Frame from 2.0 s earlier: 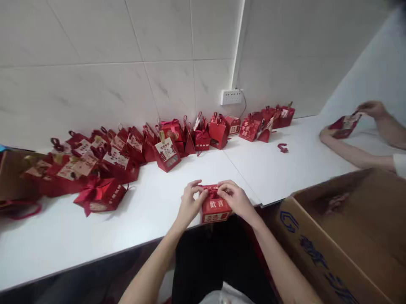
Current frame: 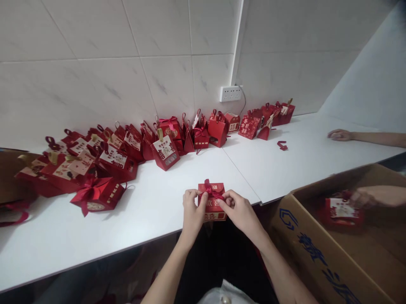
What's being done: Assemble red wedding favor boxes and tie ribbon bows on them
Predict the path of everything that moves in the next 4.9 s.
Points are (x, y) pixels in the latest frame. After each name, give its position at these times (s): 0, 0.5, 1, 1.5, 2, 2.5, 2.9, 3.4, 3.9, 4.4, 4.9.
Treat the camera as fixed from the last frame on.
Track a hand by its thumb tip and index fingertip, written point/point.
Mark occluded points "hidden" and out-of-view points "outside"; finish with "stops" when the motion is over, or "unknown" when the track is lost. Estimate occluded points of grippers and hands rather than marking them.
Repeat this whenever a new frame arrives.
left hand: (204, 193)/(204, 196) (200, 193)/(199, 199) (197, 190)/(199, 197) (200, 190)/(198, 200) (198, 190)/(195, 199) (199, 190)/(200, 194) (200, 192)/(200, 192) (197, 192)/(199, 195) (202, 196)/(202, 196) (201, 195)/(202, 198) (201, 195)/(204, 201)
right hand: (218, 201)/(223, 203) (222, 195)/(226, 198) (214, 190)/(215, 197) (221, 187)/(221, 195) (221, 186)/(220, 192) (218, 188)/(220, 192) (219, 190)/(218, 192) (219, 190)/(220, 194) (221, 193)/(224, 198) (221, 193)/(222, 198) (220, 194)/(225, 200)

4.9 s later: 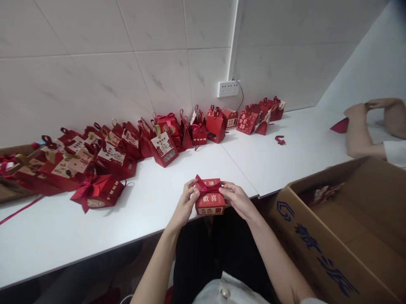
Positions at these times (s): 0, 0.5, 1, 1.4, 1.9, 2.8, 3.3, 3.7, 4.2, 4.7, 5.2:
left hand: (198, 190)/(202, 195) (204, 196)/(202, 198) (205, 195)/(202, 199) (206, 197)/(203, 199) (206, 196)/(201, 198) (202, 195)/(198, 197) (203, 195)/(200, 199) (201, 194)/(199, 199) (208, 195)/(204, 199) (210, 189)/(206, 193) (204, 192)/(200, 198)
right hand: (218, 187)/(223, 193) (221, 187)/(220, 191) (222, 189)/(220, 192) (222, 189)/(224, 195) (222, 189)/(226, 196) (221, 190)/(226, 198) (220, 190)/(223, 198) (219, 189)/(223, 198) (222, 190)/(224, 196) (222, 189)/(224, 197) (221, 196)/(227, 204)

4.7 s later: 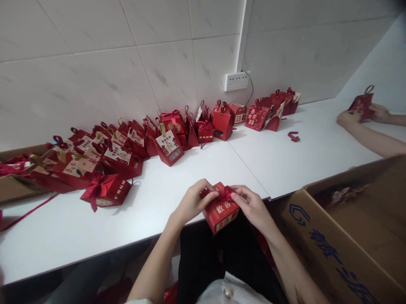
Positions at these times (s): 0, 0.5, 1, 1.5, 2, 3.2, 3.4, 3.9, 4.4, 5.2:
left hand: (217, 192)/(213, 196) (211, 195)/(207, 201) (206, 205)/(206, 207) (213, 201)/(207, 204) (215, 206)/(204, 208) (216, 206)/(205, 206) (214, 204)/(206, 205) (216, 205)/(209, 205) (218, 203)/(209, 200) (215, 207)/(204, 207)
right hand: (230, 192)/(233, 200) (229, 199)/(235, 208) stops

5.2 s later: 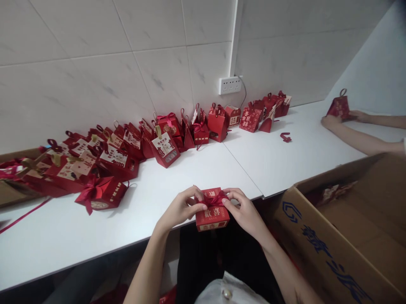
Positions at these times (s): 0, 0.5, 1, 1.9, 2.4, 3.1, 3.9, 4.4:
left hand: (209, 205)/(199, 206) (209, 204)/(202, 206) (200, 206)/(198, 214) (201, 205)/(198, 213) (207, 213)/(202, 220) (206, 209)/(202, 216) (201, 204)/(198, 212) (201, 206)/(201, 206)
right hand: (223, 198)/(227, 205) (223, 200)/(228, 207) (222, 198)/(219, 200) (225, 197)/(228, 205) stops

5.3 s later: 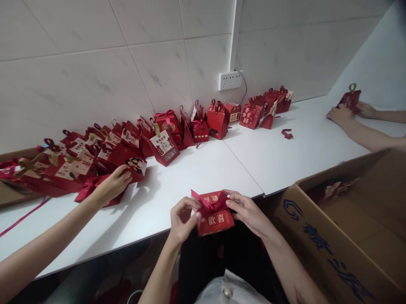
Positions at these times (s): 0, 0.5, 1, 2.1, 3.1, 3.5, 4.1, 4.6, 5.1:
red favor box with ribbon bow: (214, 213) (210, 213) (210, 214) (212, 211) (205, 202) (205, 202) (206, 203) (207, 202) (212, 201)
left hand: (200, 212)/(197, 211) (198, 206)/(197, 207) (199, 207)/(198, 208) (208, 194)/(203, 184) (204, 196)/(202, 183) (198, 187)/(198, 175) (192, 191)/(190, 202) (193, 193)/(189, 204) (196, 200)/(197, 204)
right hand: (226, 199)/(223, 204) (222, 201)/(228, 210) (220, 204)/(226, 208) (218, 209)/(222, 203) (211, 223)/(209, 233) (226, 188)/(227, 184) (219, 189)/(224, 198) (226, 194)/(225, 197) (215, 217)/(227, 180)

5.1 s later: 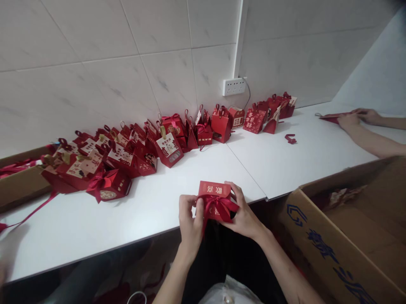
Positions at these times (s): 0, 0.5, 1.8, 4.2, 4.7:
red favor box with ribbon bow: (214, 202) (228, 210) (240, 213) hidden hidden
left hand: (200, 199)/(200, 204) (232, 235)/(245, 248) (208, 206)/(206, 221) (249, 201)/(251, 186) (254, 210)/(252, 195)
right hand: (217, 218)/(229, 182) (230, 229)/(249, 184) (241, 232)/(269, 197) unknown

